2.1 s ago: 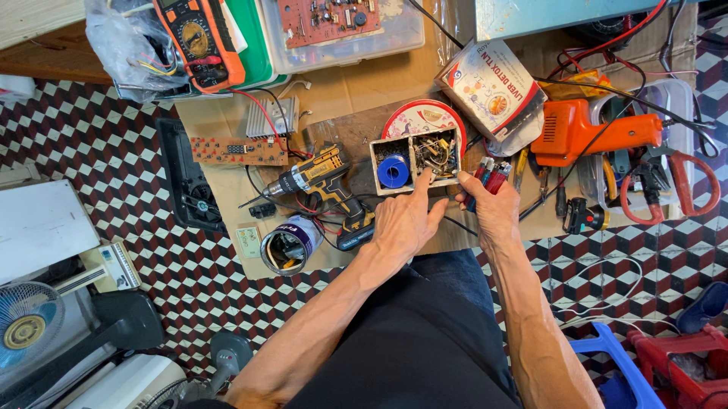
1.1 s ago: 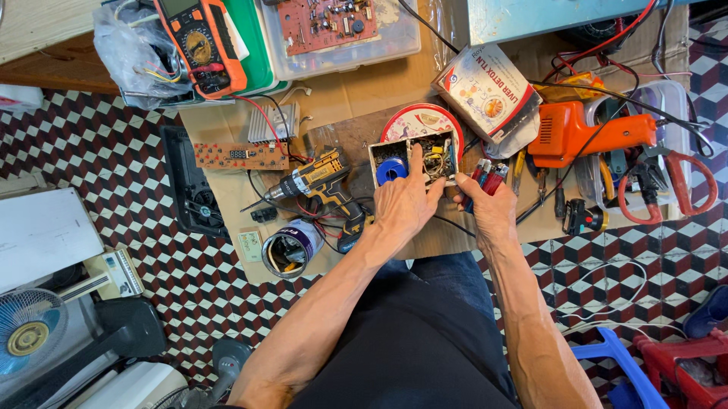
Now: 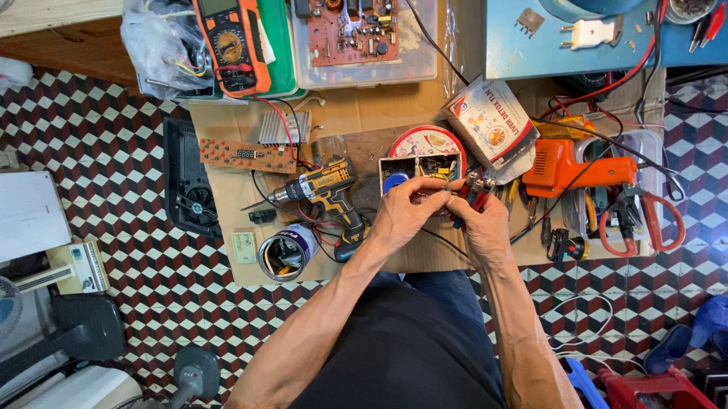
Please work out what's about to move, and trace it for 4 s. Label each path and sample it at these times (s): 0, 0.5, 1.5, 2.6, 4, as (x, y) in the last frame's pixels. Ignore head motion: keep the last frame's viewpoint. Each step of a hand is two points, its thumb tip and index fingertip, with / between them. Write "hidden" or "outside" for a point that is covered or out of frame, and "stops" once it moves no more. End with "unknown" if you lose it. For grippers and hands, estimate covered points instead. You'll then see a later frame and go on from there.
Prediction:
bunch of red and blue lighters: (475, 195) (451, 181) (438, 179) (432, 185) (501, 202)
small dark nozzle tube: (446, 192) (399, 166) (401, 168) (418, 164) (705, 266)
left hand: (444, 195)/(442, 185) (400, 176)/(394, 169) (400, 182)/(397, 168) (405, 174)/(418, 167) (688, 266)/(678, 258)
right hand: (450, 197)/(452, 188) (436, 189)/(449, 183) (447, 183)/(453, 182) (447, 187)/(453, 180) outside

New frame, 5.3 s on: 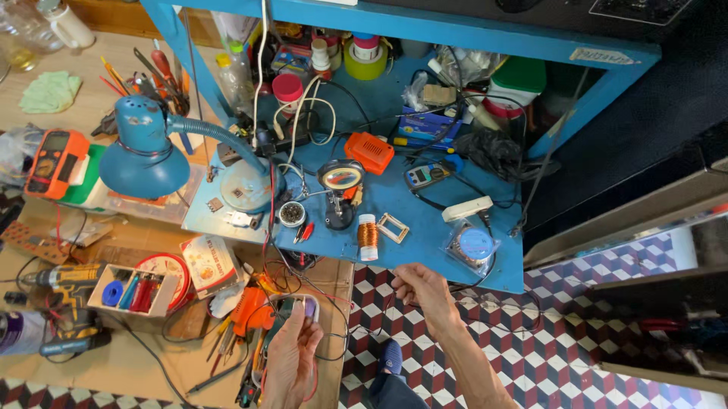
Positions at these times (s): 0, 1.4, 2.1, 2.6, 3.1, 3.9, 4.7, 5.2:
blue desoldering pump: (438, 147) (457, 124) (451, 115) (481, 159) (443, 183) (404, 229) (362, 325) (269, 398)
small dark nozzle tube: (303, 299) (384, 233) hidden hidden (365, 264) (308, 314) (205, 381) hidden
left hand: (296, 310)/(306, 316) (387, 239)/(389, 239) (394, 242)/(397, 243) (405, 220)/(403, 214) (357, 272)/(363, 261) (304, 325)/(303, 312) (194, 387)/(210, 374) (109, 387)/(128, 382)
right hand: (403, 268)/(396, 277) (470, 132)/(466, 121) (434, 110)/(441, 103) (477, 150)/(470, 158) (432, 188)/(431, 174) (360, 252)/(373, 233) (279, 352)/(278, 355) (182, 369)/(191, 374)

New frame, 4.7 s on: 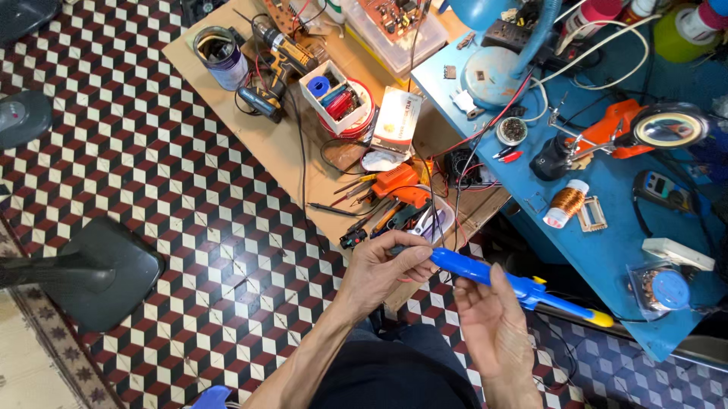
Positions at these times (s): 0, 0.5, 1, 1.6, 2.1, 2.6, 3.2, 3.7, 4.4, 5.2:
blue desoldering pump: (512, 285) (371, 272) (331, 232) (362, 279) (390, 322) (390, 322) (368, 346) (330, 328) (315, 153) (345, 153)
small dark nozzle tube: (430, 249) hidden hidden (372, 163) hidden hidden hidden hidden (360, 111) (370, 114)
left hand: (423, 249)/(431, 245) (298, 184)/(308, 190) (309, 197)/(317, 210) (363, 162)/(369, 158) (321, 292)/(322, 293) (346, 322)/(339, 325) (325, 345)/(322, 339) unknown
right hand: (497, 271)/(483, 269) (350, 210)/(349, 218) (317, 228)/(310, 236) (358, 201)/(355, 197) (314, 303)/(313, 292) (307, 381)/(302, 371) (332, 404)/(327, 397) (349, 331)/(361, 333) (337, 122)/(356, 121) (360, 120)/(369, 120)

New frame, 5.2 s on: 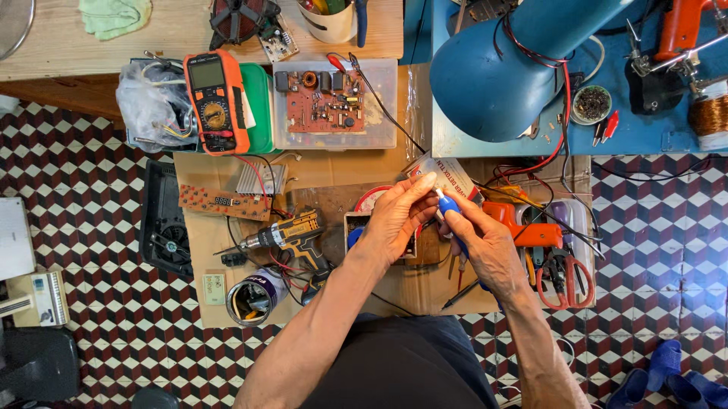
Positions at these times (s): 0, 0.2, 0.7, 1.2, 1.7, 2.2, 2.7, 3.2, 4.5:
blue desoldering pump: (478, 261) (477, 251) (483, 241) (473, 263) (465, 274) (464, 278) (460, 276) (457, 272) (458, 255)
small dark nozzle tube: (435, 186) (434, 181) (435, 168) (425, 169) (436, 164) (433, 172) (437, 167) (436, 163) (423, 179)
left hand: (424, 179)/(428, 182) (426, 174)/(430, 180) (432, 173)/(432, 165) (433, 173)/(432, 163) (426, 171)/(446, 174) (425, 179)/(445, 180) (430, 182)/(448, 177) (431, 178)/(446, 177) (412, 173)/(430, 174)
right hand: (451, 216)/(443, 194) (451, 212)/(446, 189) (449, 207)/(450, 183) (446, 202)/(433, 210) (459, 195)/(431, 206) (452, 197)/(432, 211) (459, 198)/(434, 206) (459, 199)/(433, 205) (433, 222)/(435, 214)

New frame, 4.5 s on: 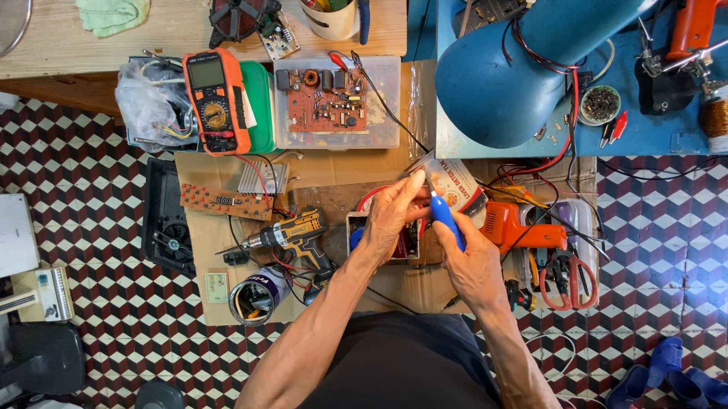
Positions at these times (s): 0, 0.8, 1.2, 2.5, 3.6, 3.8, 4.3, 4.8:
blue desoldering pump: (464, 261) (477, 277) (478, 278) (453, 295) (456, 288) (456, 285) (453, 277) (418, 249)
small dark nozzle tube: (429, 183) (424, 186) (415, 180) (420, 179) (433, 172) (439, 170) (445, 166) (452, 153)
left hand: (418, 177)/(436, 177) (413, 174)/(433, 183) (412, 176)/(432, 182) (417, 177)/(445, 191) (424, 182)/(441, 177) (426, 182)/(443, 174) (437, 183)/(450, 176) (451, 172)/(448, 156)
right hand: (439, 228)/(440, 219) (437, 228)/(447, 205) (432, 228)/(442, 205) (444, 221)/(420, 224) (455, 219)/(429, 218) (452, 220)/(431, 218) (440, 221)/(439, 216) (432, 195)/(432, 183)

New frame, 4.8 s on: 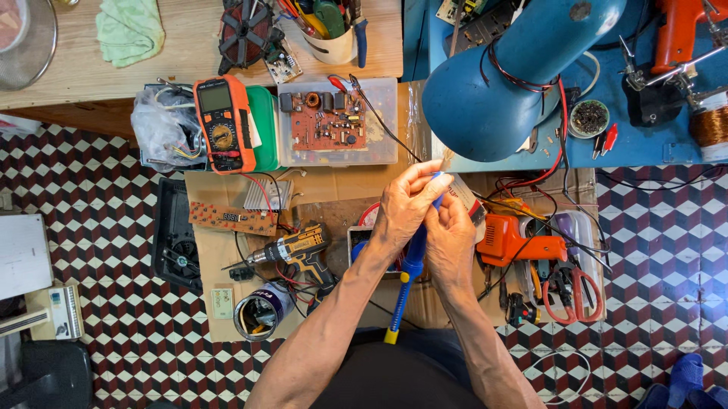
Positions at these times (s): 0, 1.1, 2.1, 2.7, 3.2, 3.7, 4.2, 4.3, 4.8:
blue desoldering pump: (414, 256) (427, 225) (450, 241) (482, 296) (477, 300) (474, 299) (474, 294) (475, 273) (448, 216)
small dark nozzle tube: (445, 162) (392, 157) (417, 167) (385, 144) (392, 143) (396, 143) (392, 155) (394, 166) (400, 209)
left hand: (444, 180)/(442, 165) (395, 159)/(406, 160) (423, 170)/(430, 174) (376, 138)/(387, 136) (382, 142)/(387, 147) (386, 144)/(389, 147) (383, 160)/(389, 146) (388, 174)/(388, 156) (409, 217)/(408, 209)
right hand: (427, 203)/(427, 192) (404, 197)/(409, 184) (429, 210)/(431, 201) (460, 230)/(452, 233) (456, 238)/(448, 238) (453, 238)/(446, 234) (452, 233)/(456, 216) (454, 226)/(459, 208) (429, 189)/(441, 177)

